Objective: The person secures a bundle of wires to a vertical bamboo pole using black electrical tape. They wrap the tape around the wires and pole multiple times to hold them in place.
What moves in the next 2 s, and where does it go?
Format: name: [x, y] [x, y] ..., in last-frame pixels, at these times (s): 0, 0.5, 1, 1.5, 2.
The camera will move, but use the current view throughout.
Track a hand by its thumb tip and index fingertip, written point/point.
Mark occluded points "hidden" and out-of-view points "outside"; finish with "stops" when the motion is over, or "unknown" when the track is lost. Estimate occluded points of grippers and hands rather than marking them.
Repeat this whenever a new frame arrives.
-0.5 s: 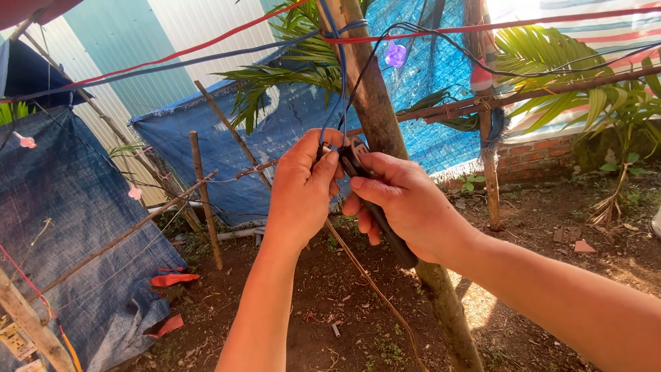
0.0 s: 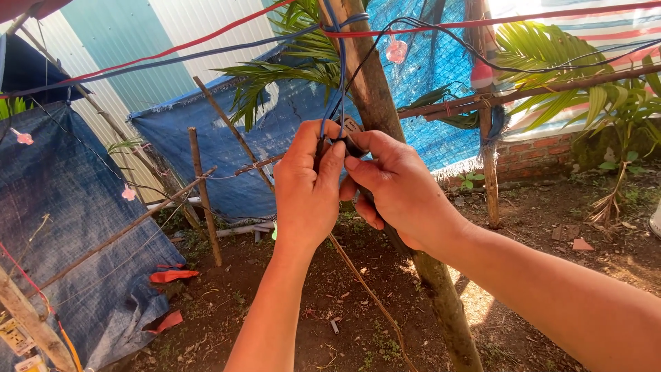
black electrical tape roll: [351, 136] [349, 125] [341, 99] [360, 159] [469, 299]
black-handled hand tool: [386, 224] [385, 206] [384, 189] hidden hidden
bundle of blue and black wires: [326, 138] [321, 135] [321, 141] [321, 143] [298, 160]
left hand: [338, 147]/[340, 142] [327, 140]/[330, 144] [321, 141]/[332, 149] [334, 143]/[336, 154] [312, 152]/[313, 156]
right hand: [348, 161]/[333, 154] [347, 150]/[345, 150] [342, 107]/[337, 105] [350, 169]/[363, 179] [475, 339]/[470, 297]

